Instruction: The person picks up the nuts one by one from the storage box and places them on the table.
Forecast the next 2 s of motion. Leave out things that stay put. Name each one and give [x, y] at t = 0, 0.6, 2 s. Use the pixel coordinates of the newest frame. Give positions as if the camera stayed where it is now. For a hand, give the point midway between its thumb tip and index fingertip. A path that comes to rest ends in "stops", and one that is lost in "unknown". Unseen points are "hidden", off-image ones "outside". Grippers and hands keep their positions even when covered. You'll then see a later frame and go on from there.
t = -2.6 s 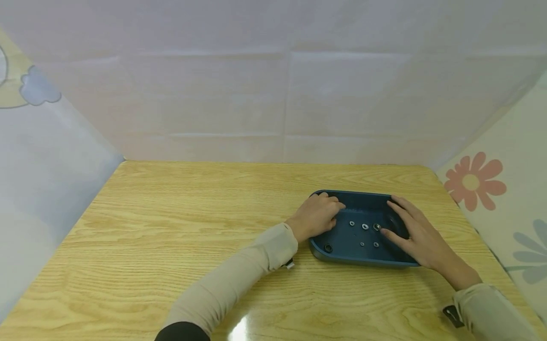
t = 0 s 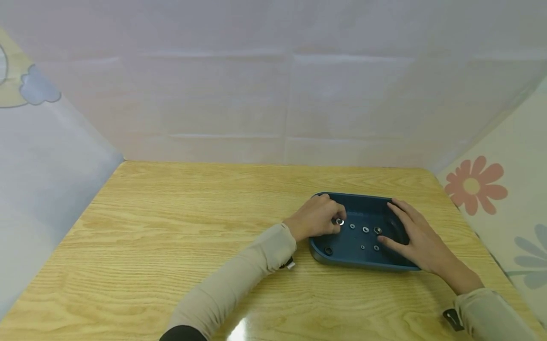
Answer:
large silver hex nut: [339, 222] [341, 217] [317, 204]
left hand: [349, 225] [350, 220] [325, 207]

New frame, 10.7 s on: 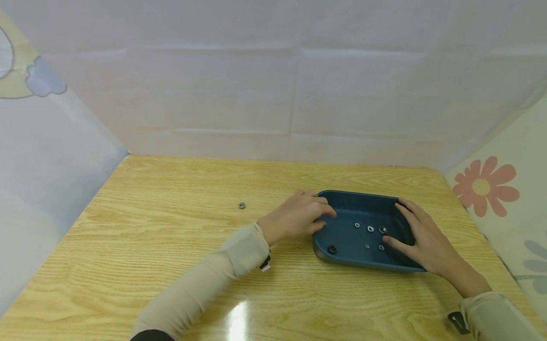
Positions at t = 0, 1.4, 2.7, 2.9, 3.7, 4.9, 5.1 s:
large black hex nut: [332, 249] [332, 249] [337, 244] [337, 244] [338, 242] [343, 234] [342, 230]
left hand: [336, 222] [351, 243] [345, 250] [343, 251] [343, 251] [353, 238] [351, 235]

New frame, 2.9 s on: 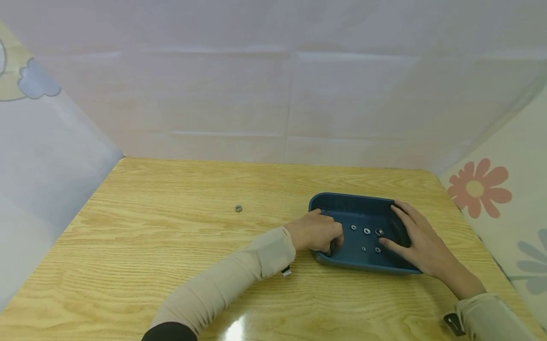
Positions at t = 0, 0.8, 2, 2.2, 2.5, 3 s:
large black hex nut: [333, 246] [334, 244] [340, 236] [339, 233] [334, 228] [322, 214]
left hand: [340, 253] [340, 253] [349, 240] [347, 237] [343, 231] [330, 217]

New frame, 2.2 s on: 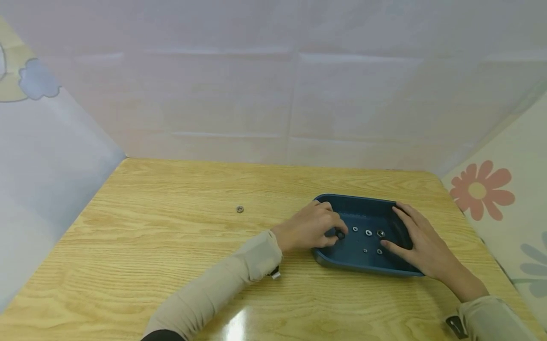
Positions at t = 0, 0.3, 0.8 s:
large black hex nut: [340, 234] [336, 229] [323, 215]
left hand: [349, 239] [344, 233] [331, 218]

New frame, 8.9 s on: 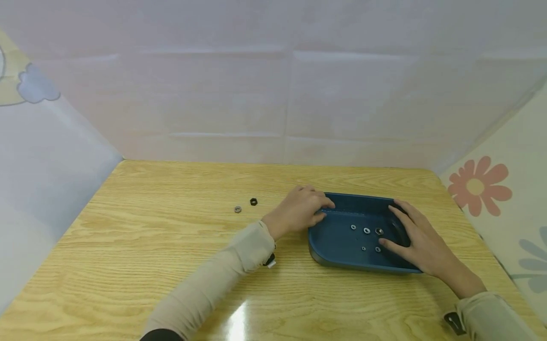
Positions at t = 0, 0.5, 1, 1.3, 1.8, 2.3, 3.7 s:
left hand: [336, 213] [343, 216] [349, 219] [352, 221] [358, 223] [363, 226] [362, 229]

